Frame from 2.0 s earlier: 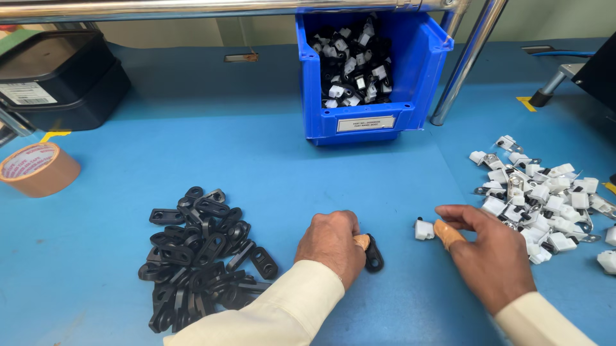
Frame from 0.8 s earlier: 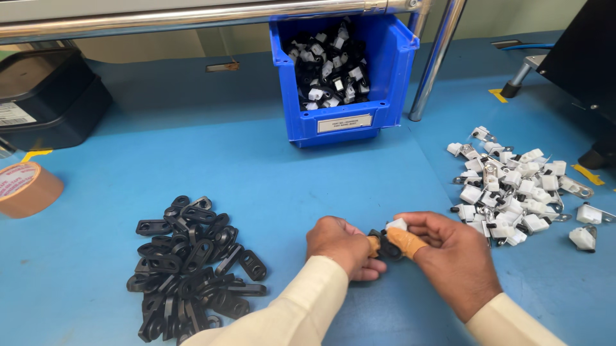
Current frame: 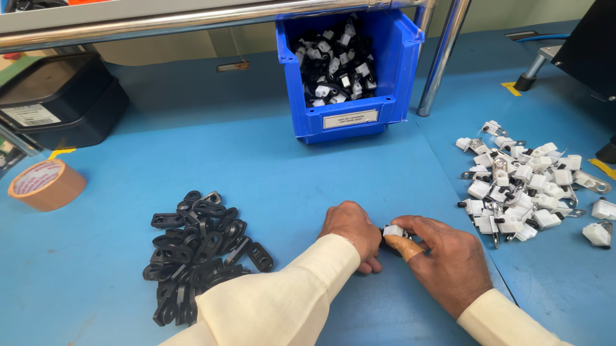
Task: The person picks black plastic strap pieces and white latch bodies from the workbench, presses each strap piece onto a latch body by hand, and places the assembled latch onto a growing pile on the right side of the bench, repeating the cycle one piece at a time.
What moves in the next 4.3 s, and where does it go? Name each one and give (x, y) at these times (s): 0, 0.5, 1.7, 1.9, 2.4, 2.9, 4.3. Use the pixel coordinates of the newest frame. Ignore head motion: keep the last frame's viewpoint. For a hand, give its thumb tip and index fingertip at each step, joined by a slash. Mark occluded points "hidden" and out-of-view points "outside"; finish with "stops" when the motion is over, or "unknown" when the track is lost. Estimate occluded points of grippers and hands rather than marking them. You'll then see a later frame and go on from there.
black plastic strap piece: (393, 242) (400, 240) (401, 236) (398, 235) (410, 242) (397, 237) (425, 230)
white latch body: (393, 232) (398, 223) (404, 220) (406, 219) (413, 235) (398, 231) (423, 224)
left hand: (367, 239)/(373, 240) (384, 228)/(375, 228) (382, 227)/(393, 234) (387, 233)/(393, 237) (403, 240)/(400, 244) (407, 248)/(385, 231) (429, 240)/(421, 216)
right hand: (403, 244)/(396, 217) (401, 230)/(397, 218) (413, 228)/(401, 206) (413, 231)/(405, 209) (417, 223)/(412, 224) (408, 233)/(405, 219) (451, 246)/(436, 240)

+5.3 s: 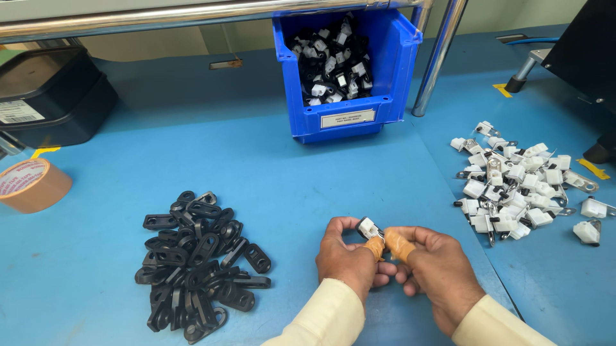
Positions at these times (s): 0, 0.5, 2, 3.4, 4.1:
black plastic strap piece: (372, 235) (369, 234) (382, 221) (390, 217) (394, 215)
white latch body: (369, 229) (363, 233) (383, 220) (391, 215) (396, 213)
left hand: (370, 248)/(361, 225) (362, 244)/(366, 227) (381, 229)/(375, 228) (380, 224)/(376, 221) (386, 224)/(383, 220)
right hand: (399, 244)/(389, 242) (384, 233)/(384, 235) (404, 214)/(398, 223) (415, 232)/(394, 205) (416, 206)/(407, 207)

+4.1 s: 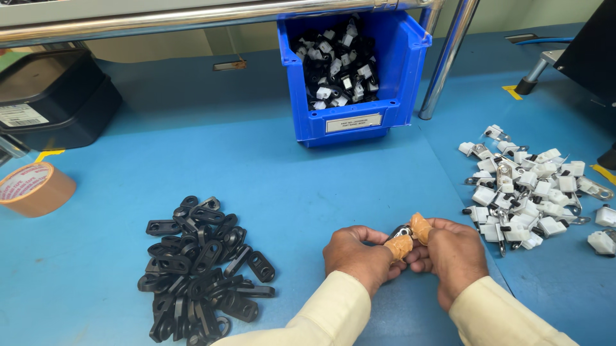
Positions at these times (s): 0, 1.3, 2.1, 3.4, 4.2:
black plastic strap piece: (399, 237) (376, 231) hidden hidden hidden
white latch body: (401, 235) (379, 223) hidden hidden hidden
black plastic strap piece: (163, 228) (163, 228) (153, 235) (376, 272) (383, 270)
white latch body: hidden hidden hidden (448, 233) (423, 234)
left hand: (390, 249)/(387, 244) (367, 257)/(355, 236) (140, 246)/(136, 229) (365, 263)/(366, 250) (368, 267)/(359, 261)
right hand: (423, 227)/(413, 227) (385, 206)/(376, 207) (501, 277)/(490, 258) (459, 254)/(457, 242) (424, 247)/(425, 221)

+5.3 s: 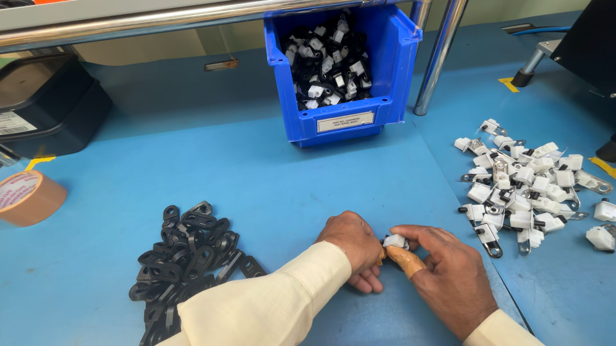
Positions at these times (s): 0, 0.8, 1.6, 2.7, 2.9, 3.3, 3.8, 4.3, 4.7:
black plastic strap piece: (389, 250) hidden (398, 250) (393, 244) (386, 231) (381, 230) (392, 233) (396, 237) (393, 238)
white latch body: (395, 242) (396, 240) (396, 232) (394, 238) (388, 233) (379, 224) (389, 225) (390, 232) (388, 233)
left hand: (377, 250)/(376, 253) (380, 237)/(382, 242) (379, 248)/(380, 251) (388, 243)/(385, 230) (399, 239)/(387, 223) (390, 238)/(375, 216) (394, 241)/(389, 219) (399, 245)/(391, 223) (400, 245)/(388, 225)
right hand: (403, 260)/(394, 224) (400, 245)/(391, 228) (403, 238)/(391, 224) (402, 226)/(393, 216) (398, 223)/(397, 215) (398, 223)/(397, 230) (403, 225)/(401, 236) (413, 230)/(404, 234) (418, 232)/(405, 237)

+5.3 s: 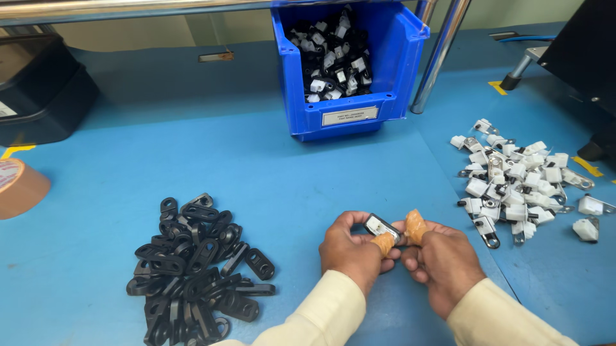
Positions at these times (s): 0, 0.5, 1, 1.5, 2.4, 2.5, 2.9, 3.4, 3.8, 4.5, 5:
black plastic strap piece: (385, 229) (348, 253) (343, 318) outside (275, 317) (276, 318) (259, 323) (260, 319) (243, 303) (274, 290) hidden
white latch body: (378, 226) (345, 252) (339, 322) outside (277, 318) (278, 319) (261, 319) (259, 318) (242, 300) (274, 281) hidden
left hand: (385, 238)/(373, 219) (343, 274)/(337, 251) (339, 341)/(338, 316) outside outside/(257, 332) (257, 345)/(253, 330) (245, 336)/(245, 330) (248, 342)/(252, 324) (197, 336)/(208, 299) (169, 316)/(192, 268) (172, 292)/(188, 265)
right hand: (412, 235)/(394, 230) (385, 275)/(373, 256) (372, 315)/(365, 306) outside (309, 315)/(302, 307) (322, 315)/(308, 305) outside/(285, 302) (289, 315)/(287, 300) (283, 297)/(284, 291) (293, 276)/(287, 271) (304, 238)/(301, 230)

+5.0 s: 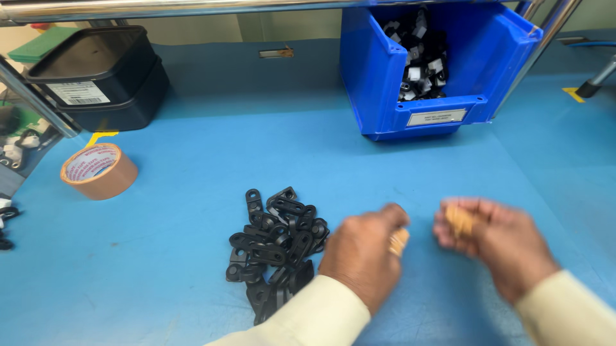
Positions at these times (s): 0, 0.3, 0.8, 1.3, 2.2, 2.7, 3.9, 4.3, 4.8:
black plastic strap piece: (346, 248) (346, 248) (357, 264) (368, 280) (440, 253) (465, 274) (446, 258) stops
left hand: (392, 240)/(403, 223) (354, 213)/(351, 203) (407, 262)/(419, 238) (321, 273)/(352, 249) (505, 283)/(498, 242) (584, 304)/(573, 275) (541, 274)/(542, 251) (538, 276)/(544, 253) (548, 279)/(552, 253)
right hand: (454, 213)/(443, 208) (465, 273)/(456, 265) (478, 300)/(466, 283) (461, 298)/(454, 290) (524, 265)/(499, 243) outside/(592, 307) outside outside outside

